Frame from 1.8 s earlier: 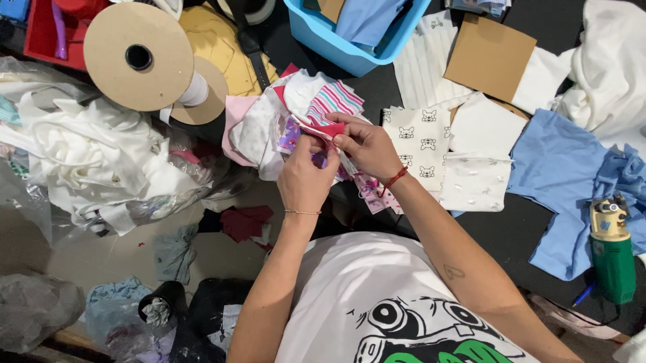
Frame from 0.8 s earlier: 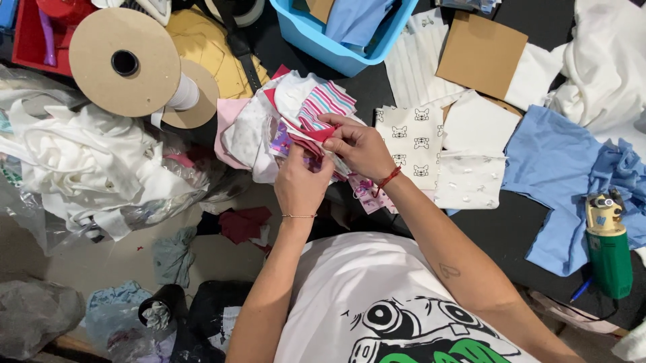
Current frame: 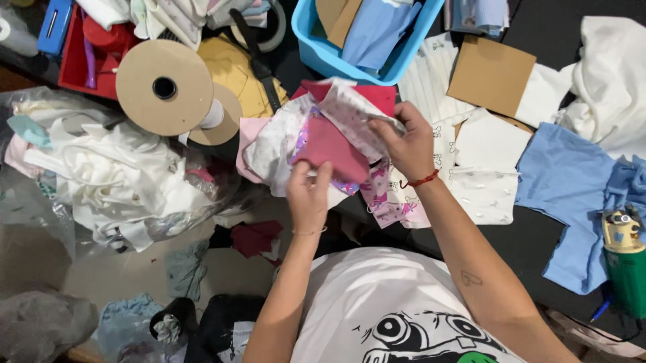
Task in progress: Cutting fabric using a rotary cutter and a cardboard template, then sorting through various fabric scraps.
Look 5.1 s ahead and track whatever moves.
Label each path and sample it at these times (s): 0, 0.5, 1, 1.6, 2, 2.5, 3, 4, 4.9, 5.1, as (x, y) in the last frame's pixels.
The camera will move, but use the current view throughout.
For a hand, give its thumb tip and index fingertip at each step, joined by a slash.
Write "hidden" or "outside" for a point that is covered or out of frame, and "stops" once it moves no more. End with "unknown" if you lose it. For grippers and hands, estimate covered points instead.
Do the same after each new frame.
dusty rose fabric square: (331, 151) (411, 174) outside (583, 218) (604, 210) outside (620, 237) stops
pink and teal striped fabric piece: (344, 124) (345, 137) stops
cream dog-print fabric square: (442, 151) (442, 151) (442, 151) (442, 151) (442, 151) (432, 157) (407, 142) (379, 134) (414, 176) (420, 183)
light pink lion-print fabric squares: hidden hidden hidden (450, 212) (450, 212) (450, 212) (431, 180) (482, 174) (423, 166) (423, 166)
pink fabric square with magenta print: (392, 199) (392, 199) (392, 199) (392, 199) (392, 199) (392, 199) (445, 171) (418, 162) (463, 204) (458, 214)
bunch of red and white fabric scraps: (358, 109) (316, 163) stops
left hand: (331, 165)/(326, 160) (318, 194)/(315, 176) (438, 208)/(427, 175) (477, 251)/(480, 252) (483, 239)/(492, 229) (448, 192)/(456, 186) (403, 172)/(396, 164) (386, 165)/(381, 154) (449, 203)/(436, 208) (456, 204)/(446, 203)
right hand: (367, 121)/(381, 119) (357, 173)/(343, 174) (457, 209)/(454, 199) (506, 266)/(505, 259) (508, 245)/(509, 242) (482, 216)/(477, 200) (450, 203)/(456, 191) (514, 200)/(503, 163) (443, 248)/(458, 194) (455, 225)/(456, 210)

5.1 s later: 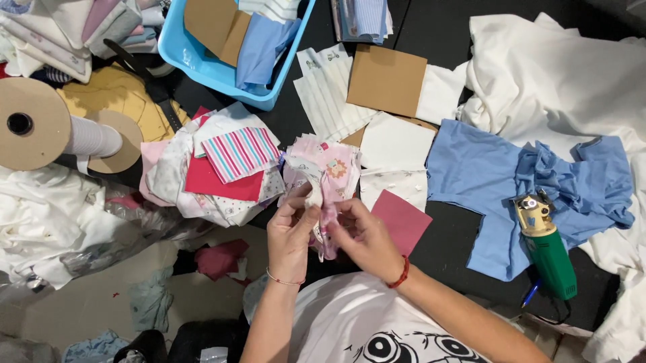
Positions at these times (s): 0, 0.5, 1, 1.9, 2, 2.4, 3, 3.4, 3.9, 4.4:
pink and teal striped fabric piece: (241, 152) (241, 152) (241, 152) (241, 152) (241, 152) (241, 152) (192, 144) (235, 174) (351, 252) (437, 229)
cream dog-print fabric square: (308, 190) (271, 190) (271, 187) (292, 207) (300, 211) (312, 205) (276, 203) (238, 171) stops
pink fabric square with magenta print: (326, 217) (394, 224) (409, 238) (396, 221) (377, 213) (347, 191) (315, 202) (277, 170) stops
left hand: (320, 207)/(316, 207) (245, 195)/(249, 178) (250, 187)/(253, 174) (264, 213)/(279, 187) (295, 239)/(296, 223) (261, 225)/(266, 227) (147, 124)/(153, 124) (194, 166)/(198, 156) (338, 257)/(338, 244) (376, 212)/(381, 206)
right hand: (330, 227)/(332, 213) (417, 242)/(414, 216) (425, 244)/(428, 236) (412, 229)/(408, 230) (392, 220)/(384, 228) (330, 210)/(325, 206) (255, 185)/(259, 187) (203, 202)/(273, 141) (354, 245)/(362, 247) (437, 257)/(432, 248)

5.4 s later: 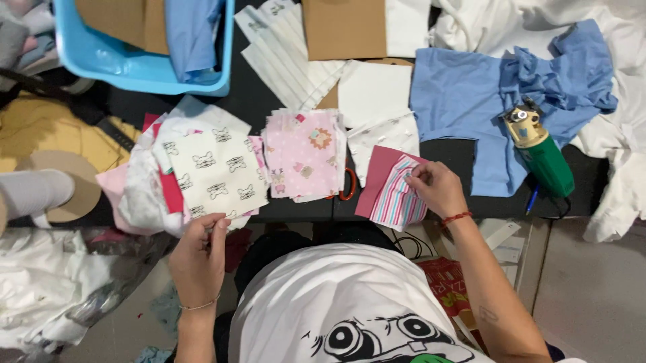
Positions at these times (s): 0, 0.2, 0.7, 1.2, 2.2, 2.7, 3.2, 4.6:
cream dog-print fabric square: (216, 171) (216, 171) (216, 171) (199, 151) (205, 142) (228, 147) (222, 147) (203, 148)
white dotted-print fabric piece: hidden hidden hidden hidden (77, 204) (77, 204) (107, 196) (83, 238)
bunch of red and white fabric scraps: (171, 192) (171, 192) (171, 192) (171, 192) (177, 169) (204, 127) (199, 126) (160, 181)
left hand: (221, 222)/(222, 220) (187, 228)/(189, 222) (182, 229)/(166, 218) (195, 237)/(187, 226) (186, 204)/(177, 199) (121, 219)/(108, 210) (118, 212)/(99, 204) (93, 235)/(75, 238)
right hand: (410, 179)/(414, 180) (419, 167)/(422, 166) (290, 180)/(287, 168) (177, 199)/(175, 163) (182, 183)/(203, 155) (200, 168)/(213, 155) (197, 168)/(208, 153) (142, 241)/(132, 164)

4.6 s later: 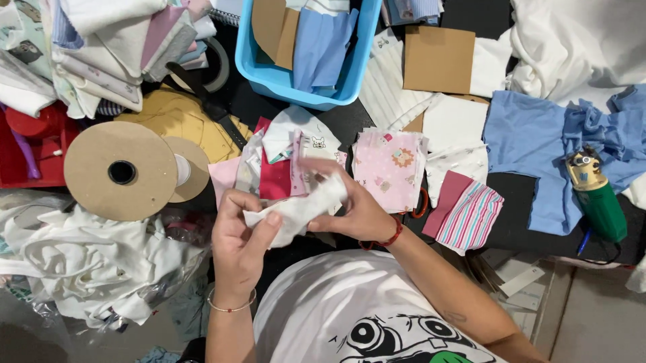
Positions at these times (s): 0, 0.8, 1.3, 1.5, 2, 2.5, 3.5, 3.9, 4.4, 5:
white dotted-print fabric piece: (298, 212) (347, 184) (352, 187) (354, 200) (346, 197) (447, 166) (415, 177) (417, 174) (526, 231) (497, 223)
left hand: (275, 213)/(257, 214) (361, 207)/(357, 200) (367, 212)/(366, 209) (356, 212)/(357, 210) (289, 192)/(292, 190) (458, 168)/(443, 131) (389, 180)/(388, 171) (392, 197)/(387, 194) (480, 233)/(482, 225) (443, 260)/(442, 255)
right hand: (305, 225)/(303, 158) (361, 205)/(360, 201) (365, 201)/(362, 202) (371, 200)/(367, 203) (396, 188)/(393, 189) (461, 161)/(460, 145) (439, 170)/(446, 151) (424, 216)/(433, 192) (537, 224)/(540, 216) (493, 197)/(492, 192)

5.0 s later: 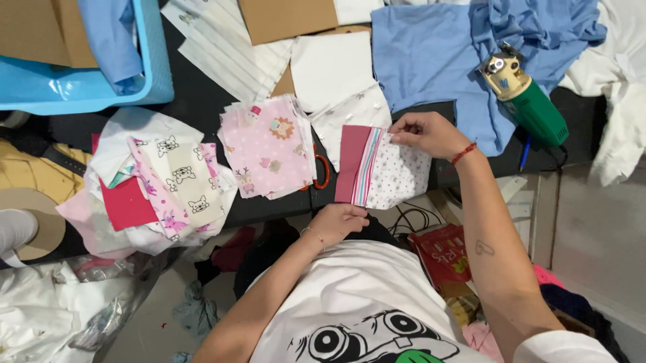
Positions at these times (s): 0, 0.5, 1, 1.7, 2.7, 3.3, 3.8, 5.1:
white dotted-print fabric piece: (398, 171) (400, 170) (402, 168) (402, 168) (393, 175) (194, 145) (185, 173) (185, 173)
left hand: (364, 221)/(367, 215) (328, 223)/(332, 216) (286, 229)/(292, 220) (271, 228)/(277, 223) (193, 233)/(138, 210) (127, 268)/(128, 273) (149, 239)/(132, 244) (29, 346)/(58, 346)
right hand: (390, 141)/(389, 136) (404, 136)/(401, 131) (418, 131)/(420, 126) (411, 156)/(424, 150) (411, 192)/(407, 187) (184, 207)/(183, 205) (161, 234)/(142, 207) (136, 269)/(89, 225)

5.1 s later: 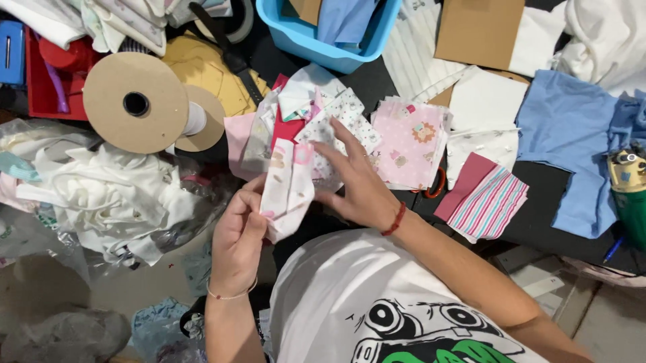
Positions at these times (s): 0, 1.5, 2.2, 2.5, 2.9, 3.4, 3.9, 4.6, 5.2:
dusty rose fabric square: (465, 184) (465, 184) (465, 184) (465, 184) (465, 184) (465, 184) (465, 184) (548, 181) (452, 194)
pink and teal striped fabric piece: (490, 204) (490, 204) (490, 204) (490, 204) (490, 204) (490, 204) (490, 209) (528, 213) (416, 162)
white pastel-print fabric piece: (289, 188) (578, 139) (452, 161) (441, 167) (444, 169) (453, 170) (465, 171) (465, 171) hidden
left hand: (257, 209)/(258, 222) (517, 159)/(512, 140) (409, 176)/(404, 157) (406, 191)/(391, 169) (413, 191)/(396, 165) (414, 196)/(426, 170) (414, 193)/(415, 164) (466, 208)/(464, 222) (444, 193)/(434, 173)
right hand: (311, 193)/(311, 142) (554, 175)/(564, 141) (471, 161)/(476, 144) (467, 172)/(473, 144) (469, 166)/(476, 144) (481, 168)/(475, 149) (520, 171)/(528, 155) (572, 211)/(564, 202) (487, 190)/(481, 197)

